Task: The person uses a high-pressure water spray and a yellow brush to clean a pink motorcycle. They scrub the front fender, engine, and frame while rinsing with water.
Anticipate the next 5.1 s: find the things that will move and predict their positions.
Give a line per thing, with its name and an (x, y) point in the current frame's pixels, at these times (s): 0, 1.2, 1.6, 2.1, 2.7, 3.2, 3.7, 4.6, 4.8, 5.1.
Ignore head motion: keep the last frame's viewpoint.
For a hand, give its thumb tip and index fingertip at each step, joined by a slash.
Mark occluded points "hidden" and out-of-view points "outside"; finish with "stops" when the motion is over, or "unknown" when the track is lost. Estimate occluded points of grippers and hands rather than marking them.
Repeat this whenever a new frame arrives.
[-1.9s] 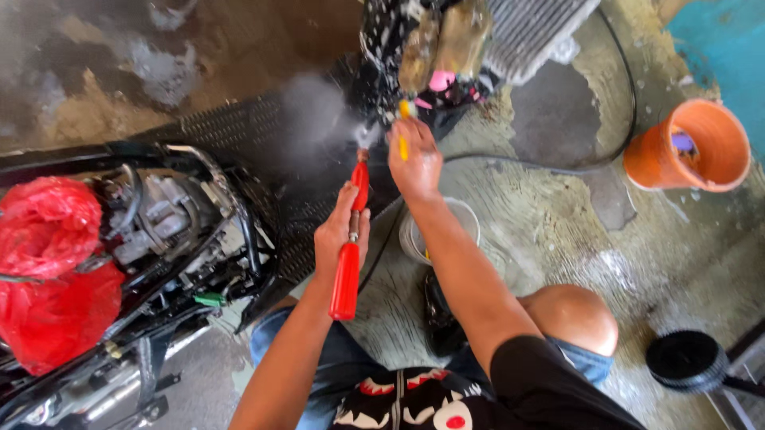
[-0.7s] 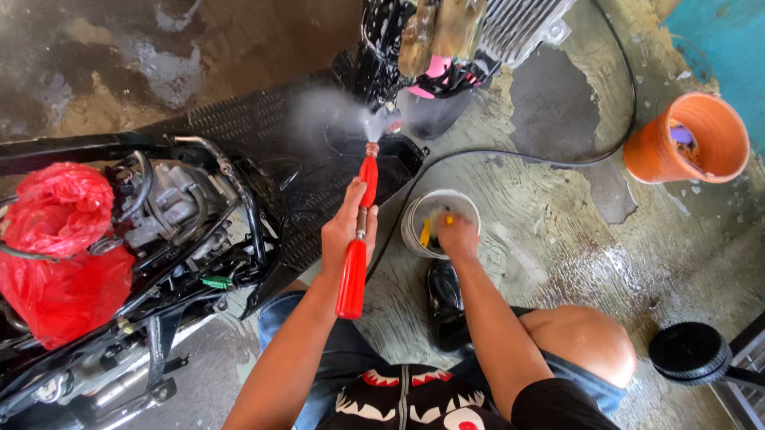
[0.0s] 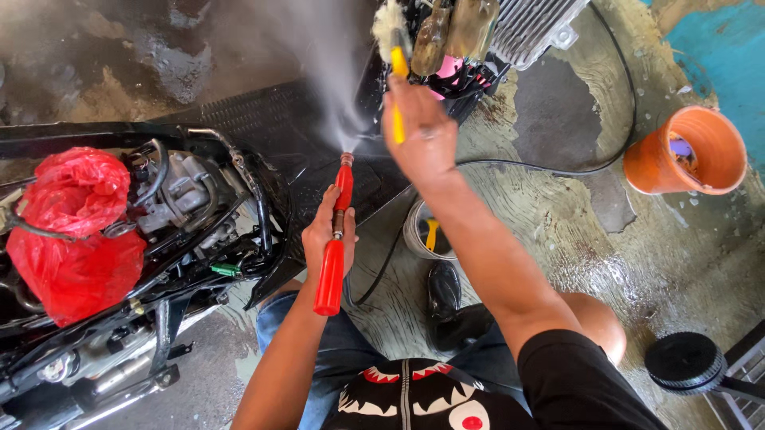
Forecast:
red pressure spray gun: (337, 229) (327, 239) (317, 242) (309, 241) (319, 241) (313, 244) (310, 248) (254, 303) (279, 301) (337, 272)
small yellow brush: (398, 72) (385, 73) (392, 67) (362, 150) (369, 174) (340, 162) (403, 180) (349, 207) (379, 190) (384, 215)
left hand: (350, 210)/(335, 185) (340, 215)/(324, 188) (329, 218)/(309, 192) (323, 216)/(302, 190) (333, 216)/(314, 190) (325, 217)/(306, 192) (323, 222)/(304, 195) (279, 263)/(259, 233) (308, 268)/(291, 236) (357, 246)/(343, 215)
right hand: (388, 115)/(388, 97) (354, 89)/(363, 95) (366, 90)/(372, 94) (348, 165)/(353, 165) (353, 178)/(359, 176) (330, 175)/(337, 174) (390, 194)/(395, 188) (352, 208)/(353, 207) (373, 197)/(374, 197) (390, 214)/(390, 220)

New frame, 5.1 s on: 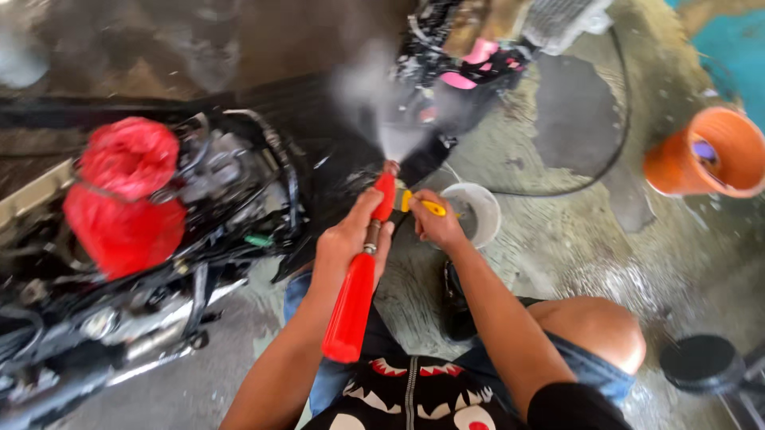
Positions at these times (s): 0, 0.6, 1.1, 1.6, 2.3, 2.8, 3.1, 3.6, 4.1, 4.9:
red pressure spray gun: (369, 247) (387, 233) (448, 284) (476, 393) (463, 326) (423, 285) (432, 290) (464, 266) (476, 252) (444, 277)
small yellow brush: (409, 202) (475, 232) (479, 235) (450, 241) stops
left hand: (388, 224)/(378, 192) (410, 219)/(400, 190) (465, 259)/(446, 229) (485, 342)/(467, 305) (498, 287)/(492, 246) (454, 268)/(451, 230) (459, 276)/(459, 239) (480, 253)/(491, 215) (495, 239)/(502, 207) (459, 244)/(448, 210)
right hand: (413, 203)/(412, 209) (477, 218)/(480, 218) (473, 226)/(478, 218) (437, 241)/(441, 230) (441, 203)/(448, 156) (442, 195)/(446, 164) (452, 185)/(457, 153) (450, 190)/(447, 167) (470, 150)/(462, 146) (417, 270)/(420, 263)

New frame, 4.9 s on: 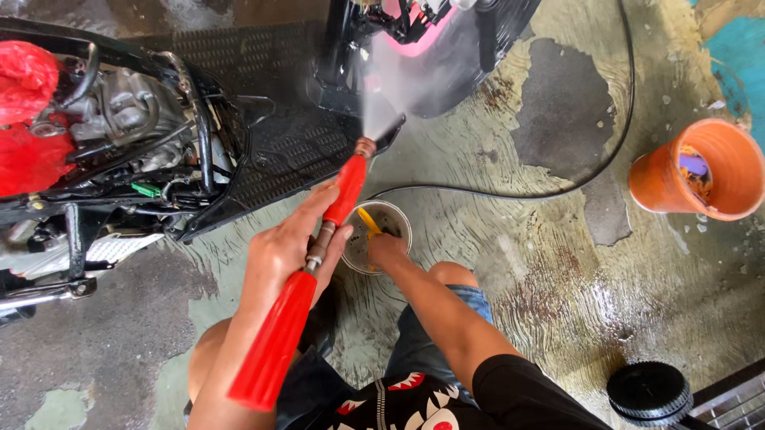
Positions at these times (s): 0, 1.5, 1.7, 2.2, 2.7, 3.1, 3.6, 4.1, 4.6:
red pressure spray gun: (312, 263) (338, 250) (335, 228) (294, 225) (338, 174) (303, 196) (345, 195) (353, 202) (338, 204)
wide yellow brush: hidden (516, 158) (540, 149) (622, 95) (586, 128) outside outside outside outside
left hand: (345, 231)/(330, 189) (382, 201)/(367, 157) (377, 189)/(359, 140) (375, 173)/(363, 79) (381, 130)/(371, 30) (369, 169)/(364, 100) (387, 181)/(387, 137) (393, 195)/(395, 148) (386, 196)/(384, 144)
right hand: (373, 256)/(379, 250) (527, 163)/(540, 165) (549, 150)/(564, 155) (619, 116)/(632, 107) (567, 133)/(591, 130) outside outside outside (574, 5)/outside

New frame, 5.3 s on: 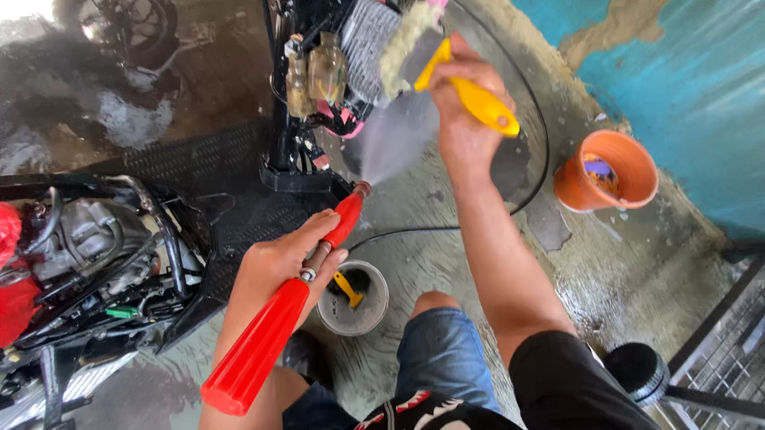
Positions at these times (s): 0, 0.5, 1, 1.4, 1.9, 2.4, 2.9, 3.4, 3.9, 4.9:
red pressure spray gun: (306, 275) (313, 275) (320, 268) (318, 270) (316, 266) (311, 269) (313, 262) (307, 262) (311, 255) (311, 247)
wide yellow brush: (447, 74) (428, 104) (410, 126) (435, 99) (442, 92) (398, 59) (344, 79) (374, 28) (421, 35) (388, 103)
left hand: (344, 258)/(332, 219) (346, 258)/(339, 218) (353, 253)/(344, 214) (351, 256)/(343, 219) (348, 251)/(340, 215) (345, 251)/(337, 211) (346, 248)/(338, 210) (340, 240)/(330, 203) (342, 240)/(339, 204) (337, 234)/(333, 198)
right hand: (435, 96)/(433, 95) (425, 103)/(427, 79) (408, 124)/(411, 120) (431, 109)/(438, 96) (442, 89)/(447, 74) (403, 63)/(382, 51) (350, 82)/(342, 69) (368, 62)/(383, 40) (399, 44)/(410, 42) (379, 91)/(386, 90)

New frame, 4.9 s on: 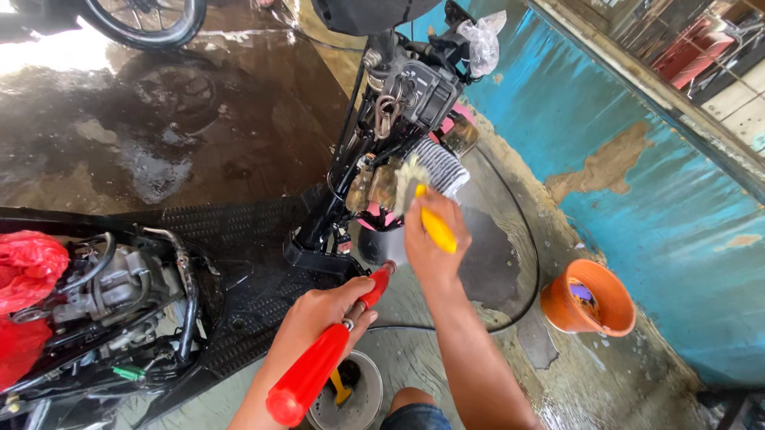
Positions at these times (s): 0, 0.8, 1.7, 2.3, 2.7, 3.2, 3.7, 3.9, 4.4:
red pressure spray gun: (347, 324) (338, 331) (336, 333) (338, 326) (320, 302) (317, 311) (313, 310) (315, 306) (318, 305)
wide yellow brush: (424, 203) (435, 201) (440, 214) (447, 216) (446, 225) (458, 220) (480, 208) (457, 233) (457, 230)
left hand: (373, 313)/(372, 280) (373, 314)/(369, 275) (368, 316)/(365, 277) (372, 308)/(371, 270) (352, 297)/(358, 269) (344, 303)/(356, 265) (345, 304)/(351, 267) (347, 299)/(352, 262) (351, 295)/(358, 257)
right hand: (417, 192)/(424, 193) (440, 181)/(442, 189) (437, 195)/(443, 197) (444, 194)/(452, 197) (445, 207)/(451, 213) (458, 203)/(461, 211) (472, 200)/(478, 206) (451, 214)/(453, 224) (456, 203)/(462, 213)

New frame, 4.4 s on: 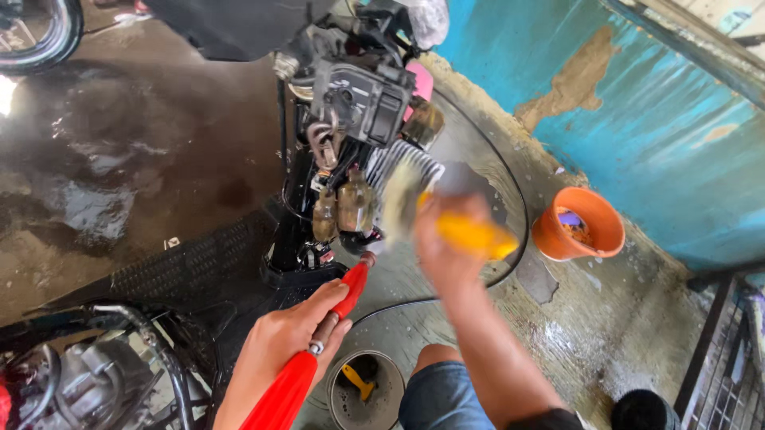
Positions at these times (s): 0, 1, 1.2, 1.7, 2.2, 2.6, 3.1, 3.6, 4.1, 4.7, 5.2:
red pressure spray gun: (314, 348) (316, 355) (316, 359) (304, 395) outside outside outside outside outside outside outside
wide yellow brush: (440, 220) (435, 206) (417, 268) (380, 270) (356, 312) (325, 385) (339, 392) (337, 395) outside outside outside
left hand: (346, 324)/(342, 282) (346, 329)/(346, 290) (342, 337)/(342, 298) (330, 371)/(323, 335) outside/(283, 424) outside outside outside outside outside outside
right hand: (432, 190)/(441, 199) (422, 199)/(428, 200) (407, 262)/(413, 263) (371, 271)/(375, 269) (344, 316)/(351, 308) (304, 392)/(316, 373) (330, 402)/(349, 387) (337, 413)/(348, 394) outside outside (155, 428)/(139, 427)

